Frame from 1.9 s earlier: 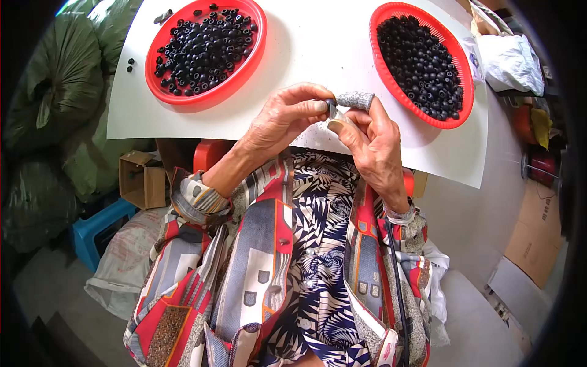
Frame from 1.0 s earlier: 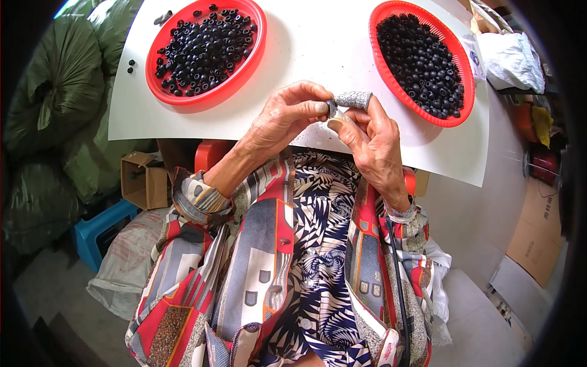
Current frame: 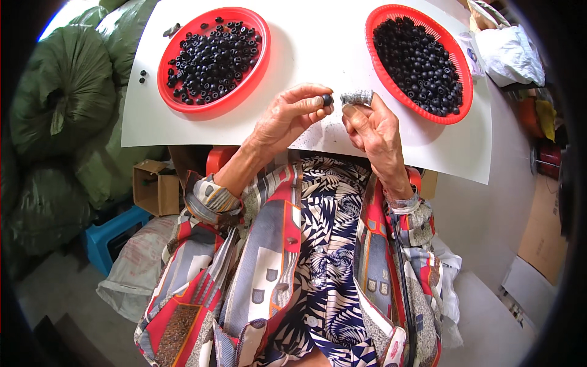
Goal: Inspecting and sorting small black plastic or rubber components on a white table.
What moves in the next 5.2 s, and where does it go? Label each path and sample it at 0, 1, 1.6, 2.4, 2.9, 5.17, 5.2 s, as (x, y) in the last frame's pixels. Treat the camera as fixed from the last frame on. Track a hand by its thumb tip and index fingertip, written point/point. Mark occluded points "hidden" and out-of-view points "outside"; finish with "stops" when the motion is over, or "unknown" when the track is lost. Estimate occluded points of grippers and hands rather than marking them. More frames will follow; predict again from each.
small metal blade: (346, 104) (344, 111) (333, 117) (325, 122) (322, 122) (340, 108) (340, 107)
small black rubber cap: hidden hidden hidden hidden (405, 67) (332, 102) (332, 102)
left hand: (317, 98)/(326, 89) (318, 98)/(324, 94) (213, 35)/(214, 31) (388, 67)/(396, 67) (393, 72)/(398, 65) (324, 97)/(331, 90) (324, 97)/(331, 90)
right hand: (347, 108)/(345, 104) (342, 113)/(342, 107) (332, 119)/(345, 121) (326, 128)/(337, 129) (320, 129)/(330, 128) (337, 116)/(351, 104) (337, 117)/(351, 104)

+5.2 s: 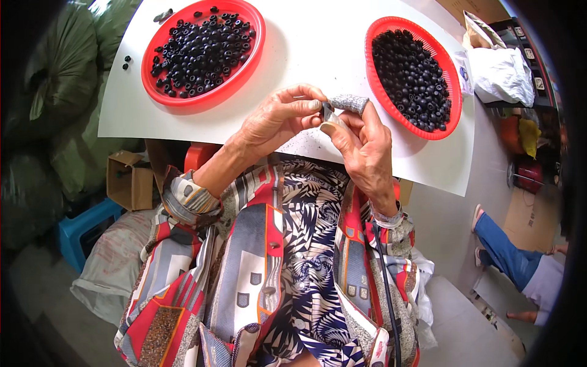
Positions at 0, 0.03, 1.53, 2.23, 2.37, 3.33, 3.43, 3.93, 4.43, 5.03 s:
small metal blade: (331, 117) (332, 116) (354, 109) (333, 114) (334, 115) (318, 125) (316, 124) (315, 125) (314, 124) (323, 119)
small black rubber cap: hidden hidden hidden hidden hidden hidden hidden hidden (397, 80) (319, 102)
left hand: (317, 104)/(324, 97) (316, 104)/(324, 97) (313, 106)/(327, 97) (311, 101)/(322, 100) (309, 100)/(318, 98) (346, 40)/(347, 37) (377, 58)/(382, 59) (376, 63)/(373, 65) (388, 75)/(396, 74) (309, 106)/(321, 94)
right hand: (328, 125)/(343, 114) (328, 125)/(343, 113) (356, 115)/(351, 106) (335, 120)/(334, 113) (335, 119)/(334, 113) (319, 131)/(327, 132) (316, 131)/(327, 132) (313, 131)/(333, 128) (314, 129)/(331, 128) (318, 127)/(331, 130)

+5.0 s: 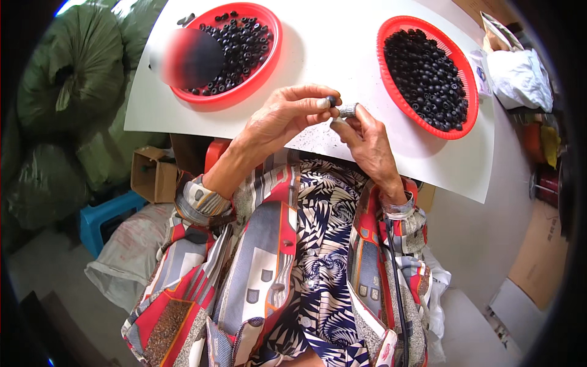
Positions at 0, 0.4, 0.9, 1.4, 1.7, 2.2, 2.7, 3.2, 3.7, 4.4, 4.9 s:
small metal blade: (338, 118) (343, 116) (345, 116) (350, 120) (338, 125) (336, 123) (336, 125) (335, 127) (360, 109) (335, 119) (338, 121)
small black rubber cap: (332, 101) (326, 107) (328, 110) (325, 109) (329, 114) (331, 117) (331, 118) (330, 120) (326, 111) stops
left hand: (322, 104)/(334, 94) (317, 104)/(332, 99) (319, 107)/(330, 102) (317, 110)/(325, 102) (319, 111)/(327, 105) (323, 113)/(331, 105) (325, 115)/(330, 108) (322, 117)/(324, 113) (319, 109)/(327, 102) stops
right hand: (333, 126)/(347, 129) (341, 122)/(351, 125) (344, 119)/(352, 123) (348, 128)/(356, 118) (335, 133)/(349, 119) (333, 132)/(352, 122) (331, 134)/(350, 125) (331, 134)/(345, 125) (357, 116)/(359, 107) (334, 123)/(336, 118) (337, 129)/(346, 119)

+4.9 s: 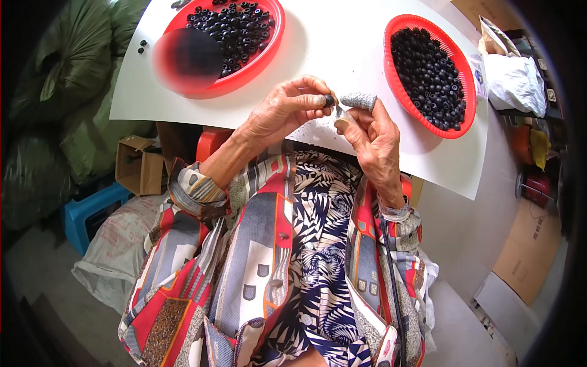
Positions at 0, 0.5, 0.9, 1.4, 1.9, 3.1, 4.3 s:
small metal blade: (340, 113) (336, 115) (335, 116) (336, 116) (334, 117) (330, 120) (354, 110)
small black rubber cap: (328, 100) (330, 106) (329, 108) (329, 111) (328, 110) (323, 113) (327, 102)
right hand: (339, 121)/(348, 111) (334, 124)/(346, 110) (333, 125)/(346, 111) (335, 126)/(346, 114) (333, 127)/(345, 114) (330, 128)/(339, 117) (352, 115)/(351, 105)

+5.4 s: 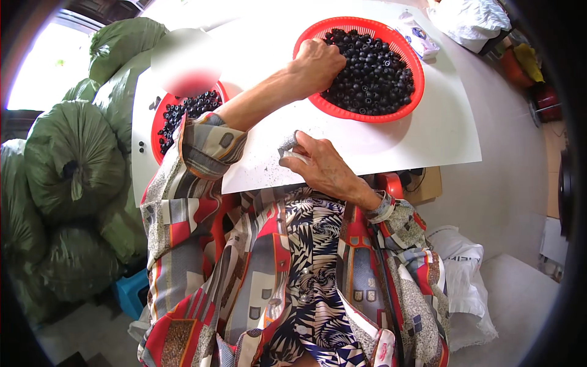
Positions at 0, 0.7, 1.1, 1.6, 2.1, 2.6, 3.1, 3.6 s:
small metal blade: (287, 154) (292, 148) (298, 143) (301, 140) (294, 147) stops
small black rubber cap: hidden (275, 129) (280, 139) (282, 140) (278, 140) (286, 143) stops
left hand: (321, 65)/(322, 66) (269, 135)/(276, 124) (278, 146)/(283, 133) (278, 142)/(284, 137) (276, 148)/(278, 136) (282, 150)/(284, 137) stops
right hand: (286, 160)/(300, 154) (292, 155)/(296, 150) (298, 150)/(302, 145) (301, 147)/(304, 142) (293, 156)/(299, 135) (291, 158)/(304, 143) stops

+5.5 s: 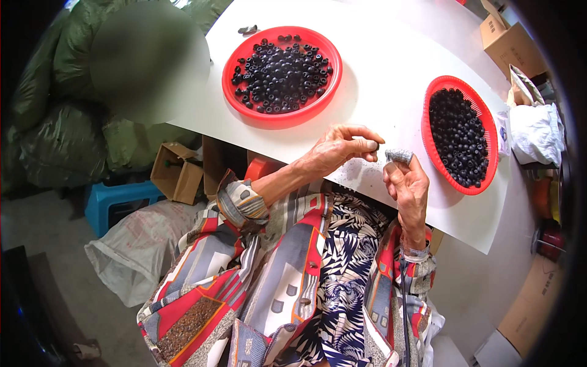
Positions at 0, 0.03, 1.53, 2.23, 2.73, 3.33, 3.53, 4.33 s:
small metal blade: (390, 162) (389, 162) (370, 169) (368, 170) (367, 167) (390, 160) stops
small black rubber cap: hidden hidden hidden hidden (433, 142) (385, 143) (385, 149) (383, 149)
left hand: (374, 145)/(381, 145) (373, 145)/(381, 145) (432, 103)/(434, 102) (433, 104)/(430, 104) (429, 141)/(437, 127) (374, 139)/(386, 135) (376, 144)/(384, 142) (375, 142)/(384, 143)
right hand: (389, 164)/(389, 158) (388, 164)/(388, 157) (366, 174)/(380, 177) (363, 176)/(377, 174) (365, 173)/(375, 171) (385, 164)/(388, 162) stops

